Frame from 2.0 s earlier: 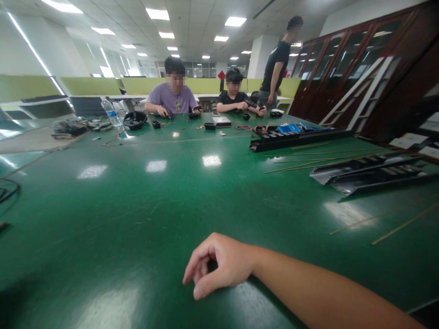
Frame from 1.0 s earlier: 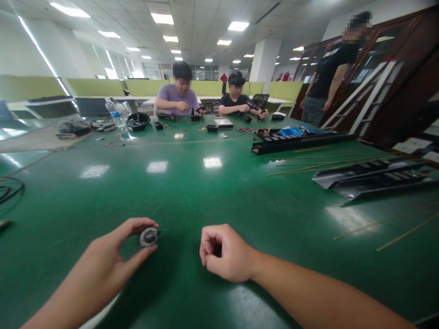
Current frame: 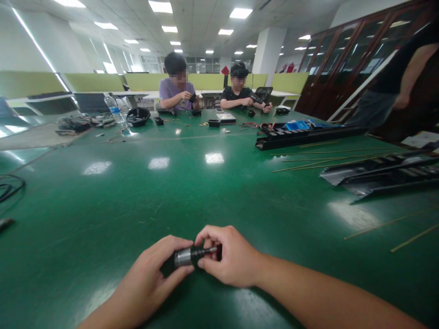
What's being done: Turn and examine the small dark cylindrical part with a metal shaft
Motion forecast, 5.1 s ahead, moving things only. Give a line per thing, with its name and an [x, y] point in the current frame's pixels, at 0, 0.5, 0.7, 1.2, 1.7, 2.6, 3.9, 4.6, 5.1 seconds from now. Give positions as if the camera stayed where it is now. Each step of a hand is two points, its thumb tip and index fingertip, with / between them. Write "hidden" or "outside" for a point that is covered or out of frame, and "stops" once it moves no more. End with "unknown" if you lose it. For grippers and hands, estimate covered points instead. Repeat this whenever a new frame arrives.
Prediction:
left hand: [189, 266]/[193, 251] [190, 265]/[194, 248] [190, 265]/[194, 248] [188, 265]/[193, 247] [188, 265]/[193, 246] [186, 266]/[191, 245] [185, 264]/[189, 243] stops

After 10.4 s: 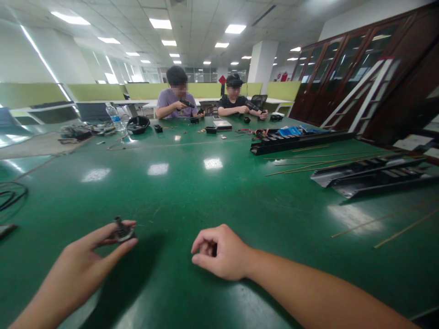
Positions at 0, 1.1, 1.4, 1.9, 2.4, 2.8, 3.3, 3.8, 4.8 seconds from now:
dark cylindrical part with metal shaft: [123, 231] [189, 252] [191, 254] [192, 254] [192, 254] [190, 253] [189, 251] stops
left hand: [148, 242]/[145, 225] [186, 263]/[192, 247] [188, 265]/[196, 245] [187, 263]/[186, 250] [188, 263]/[188, 250] [187, 264]/[187, 249] [187, 261]/[186, 247] [186, 262]/[185, 246] [184, 263]/[183, 244]

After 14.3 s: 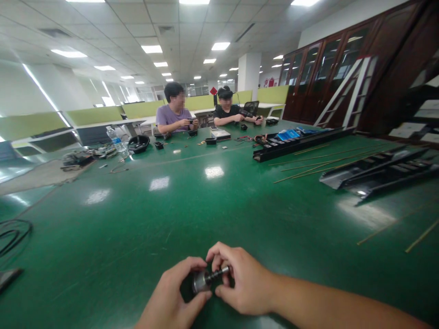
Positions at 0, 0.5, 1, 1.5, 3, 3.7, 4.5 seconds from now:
left hand: [203, 292]/[208, 268] [206, 287]/[208, 275] [208, 285]/[208, 268] [206, 283]/[206, 266] [205, 284]/[204, 265] [204, 285]/[203, 264] [202, 287]/[200, 264]
right hand: [222, 294]/[208, 267] [220, 287]/[213, 279] [218, 287]/[216, 278] [215, 285]/[213, 275] [215, 285]/[216, 276] stops

